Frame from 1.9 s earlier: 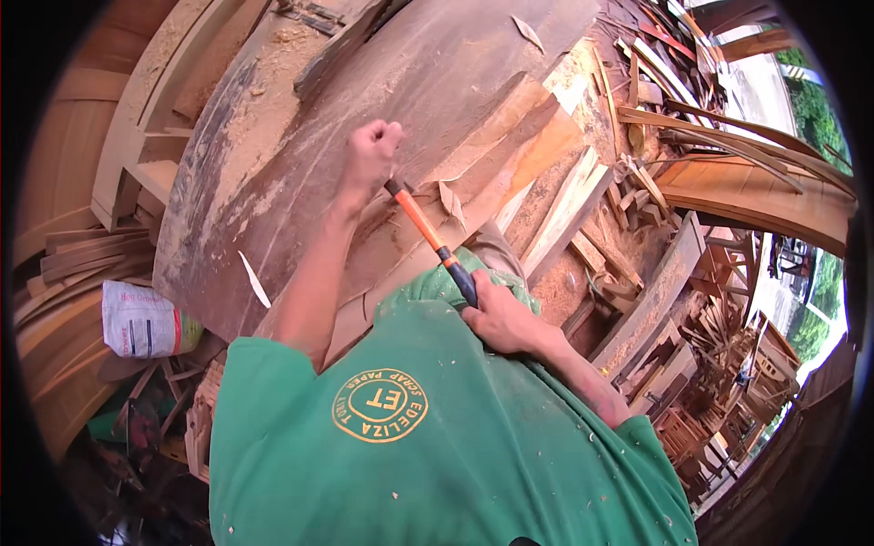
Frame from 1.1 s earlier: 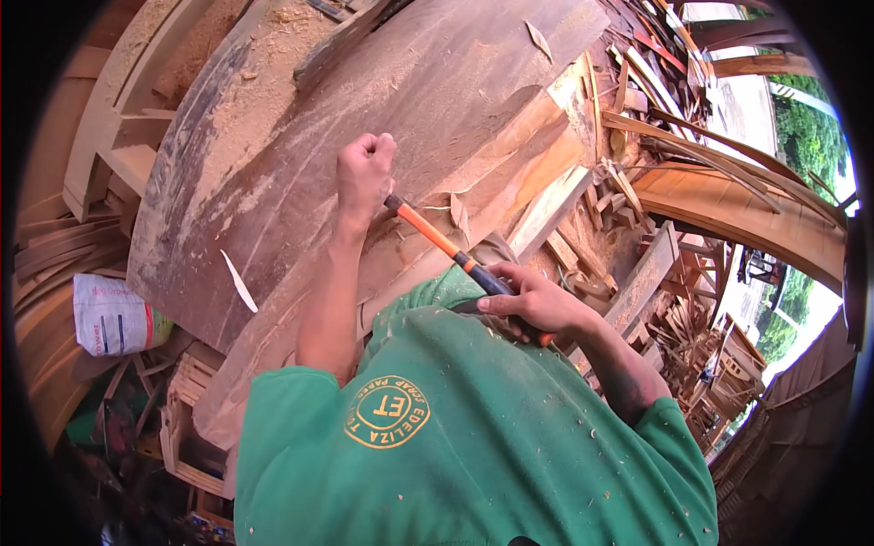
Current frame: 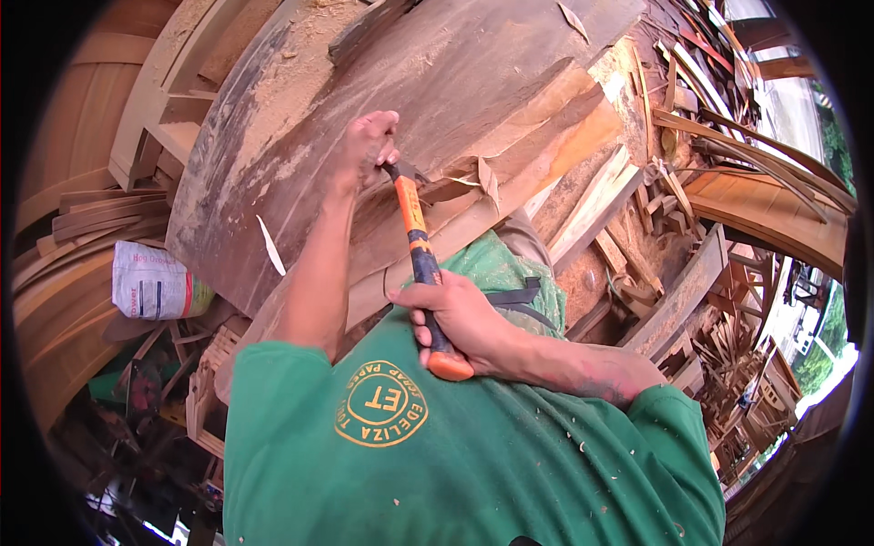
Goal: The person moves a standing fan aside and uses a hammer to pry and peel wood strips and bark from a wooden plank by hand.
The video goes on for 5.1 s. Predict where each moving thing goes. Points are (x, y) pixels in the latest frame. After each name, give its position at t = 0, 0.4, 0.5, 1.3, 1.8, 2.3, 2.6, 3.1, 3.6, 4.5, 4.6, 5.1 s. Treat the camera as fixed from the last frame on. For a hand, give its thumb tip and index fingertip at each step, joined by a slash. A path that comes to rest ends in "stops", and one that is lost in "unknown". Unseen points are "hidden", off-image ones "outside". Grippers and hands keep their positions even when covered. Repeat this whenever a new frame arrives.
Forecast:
claw hammer with orange and black handle: (418, 239) (392, 248) (383, 244) (592, 333) hidden hidden hidden (562, 303) (593, 283) hidden hidden hidden
curled pointed wood chip: (488, 180) (488, 180) (488, 180) (482, 192) (492, 57) (628, 49) hidden hidden hidden hidden hidden hidden
leaf-shaped wood chip: (572, 20) (572, 20) (572, 20) (572, 20) (572, 20) (572, 20) (540, 26) (635, 21) (557, 40) (348, 152) (415, 126) hidden
pale wood sliver: (270, 247) (270, 247) (270, 247) (270, 247) (270, 247) hidden hidden hidden hidden (308, 103) (411, 82) hidden
tan bark sliver: hidden hidden (308, 291) (266, 245) stops
left hand: (394, 108)/(388, 123) (343, 112)/(339, 135) (298, 105)/(301, 134) (477, 175)/(473, 154) (473, 50)/(469, 52) (598, 23)/(590, 14) (544, 37)/(553, 17) (645, 27)/(630, 18) (282, 133)/(266, 137) (347, 127)/(340, 116) (411, 104)/(404, 99) (703, 245)/(714, 191)
right hand: (391, 288)/(415, 295) (423, 289)/(443, 300) (431, 315)/(435, 308) (576, 340)/(577, 343) (555, 351)/(554, 354) (525, 358)/(522, 363) (505, 367)/(503, 373) (552, 322)/(552, 329) (579, 301)/(582, 305) (601, 303)/(605, 306) (606, 296)/(610, 299) (614, 247)/(618, 250)

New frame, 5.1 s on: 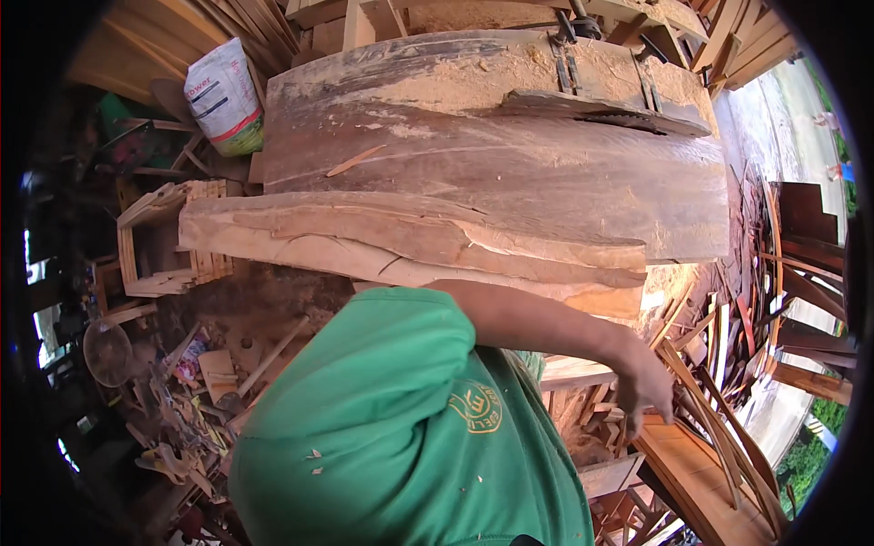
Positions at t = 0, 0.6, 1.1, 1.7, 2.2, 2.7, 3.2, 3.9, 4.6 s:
claw hammer with orange and black handle: hidden (669, 382) (538, 281) (469, 280) (431, 262) (436, 274) (453, 271) (457, 251) (449, 279)
left hand: (632, 432)/(668, 406) (409, 261)/(423, 207) (600, 336)/(606, 303) (447, 267)/(461, 264) (378, 311)/(393, 284) (389, 328)/(388, 321) (417, 347)/(410, 337) (437, 261)/(417, 247) (431, 336)/(421, 339)
right hand: (553, 405)/(554, 409) (645, 384)/(655, 379) (576, 354)/(593, 328) (457, 296)/(456, 300) (429, 249)/(454, 271) (485, 209)/(506, 222) (470, 203)/(498, 207) (488, 208)/(493, 217) (470, 200)/(489, 202)

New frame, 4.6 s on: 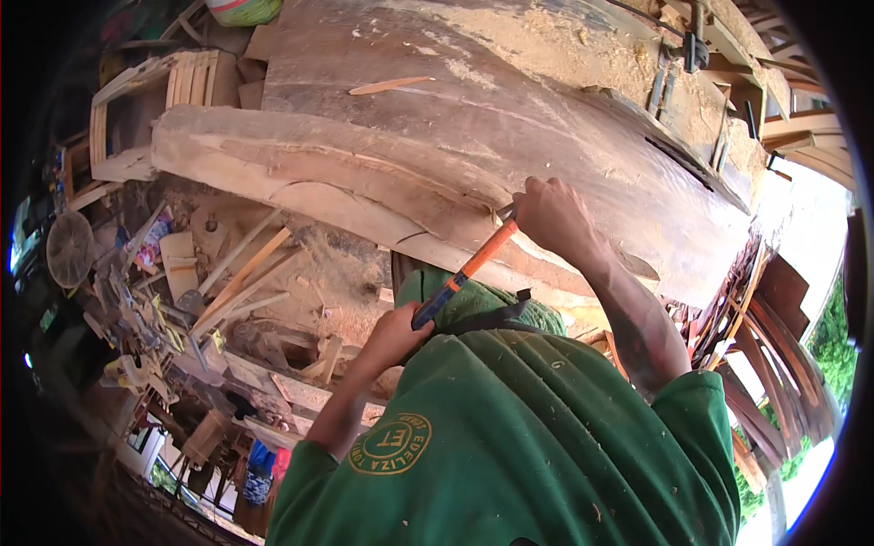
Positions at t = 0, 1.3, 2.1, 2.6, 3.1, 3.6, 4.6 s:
claw hammer with orange and black handle: (467, 270) (453, 272) (474, 247) (459, 261) (520, 205) (451, 236) (418, 135)
left hand: (434, 322)/(419, 316) (412, 325)/(403, 310) (447, 325)/(424, 299) (423, 332)/(407, 311) (547, 230)/(536, 200) (407, 304)/(384, 290) (366, 64)/(351, 72)
right hand: (517, 195)/(534, 201) (508, 199)/(520, 202) (513, 181)/(520, 183) (501, 183)/(510, 181) (512, 162)/(511, 166) (516, 167)/(521, 168) (461, 140)/(454, 142)

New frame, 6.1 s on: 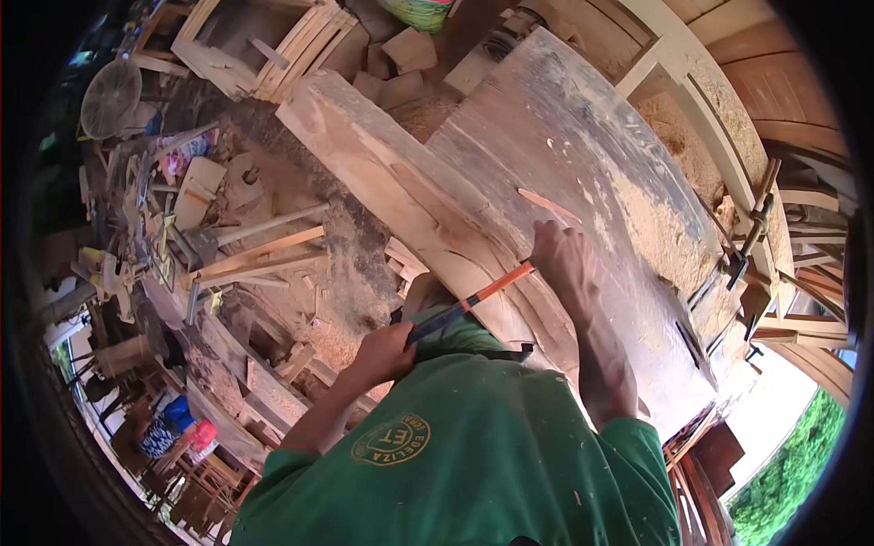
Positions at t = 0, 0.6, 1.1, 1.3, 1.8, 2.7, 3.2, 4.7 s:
claw hammer with orange and black handle: (478, 296) (457, 258) (469, 262) (465, 253) (465, 244) (427, 281) (348, 282) (608, 340)
long thin wood strip: hidden hidden hidden hidden (540, 262) (517, 279) (436, 361) hidden
left hand: (418, 343)/(409, 328) (436, 317)/(428, 309) (447, 326)/(433, 313) (434, 319)/(421, 294) (460, 269)/(456, 252) (417, 333)/(420, 312) (343, 352)/(351, 320) (575, 371)/(581, 351)
right hand: (543, 225)/(549, 237) (491, 168)/(496, 177) (498, 176)/(504, 180) (495, 187)/(506, 187) (498, 201)/(501, 205) (489, 259)/(522, 237) (464, 347)/(464, 335) (608, 415)/(624, 409)

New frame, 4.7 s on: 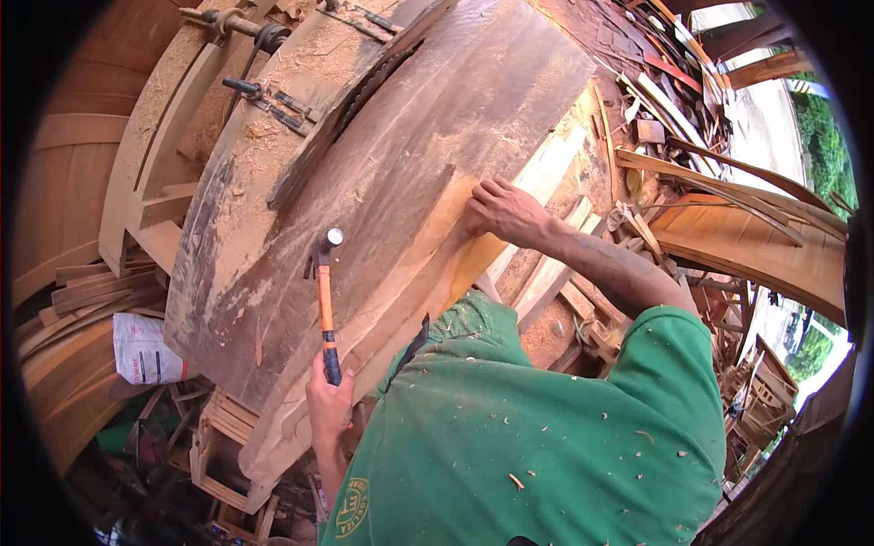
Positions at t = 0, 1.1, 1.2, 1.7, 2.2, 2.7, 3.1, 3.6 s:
claw hammer with orange and black handle: (326, 314) (316, 332) (353, 313) (592, 281) (524, 386) (508, 395) (498, 446) (582, 398)
long rough wooden plank: (382, 314) (382, 314) (382, 314) (357, 298) (393, 307) stops
left hand: (350, 369)/(335, 355) (347, 383)/(333, 365) (378, 365)/(359, 339) (434, 222)/(422, 215) (395, 221)/(393, 222) (307, 277)/(301, 274) (297, 269)/(292, 265) (409, 301)/(404, 294)
right hand: (483, 225)/(475, 197) (535, 259)/(567, 214) (452, 315)/(460, 270) (582, 259)/(581, 274) (516, 383)/(518, 392) (503, 392)/(507, 396) (494, 438)/(494, 446) (589, 389)/(585, 394)

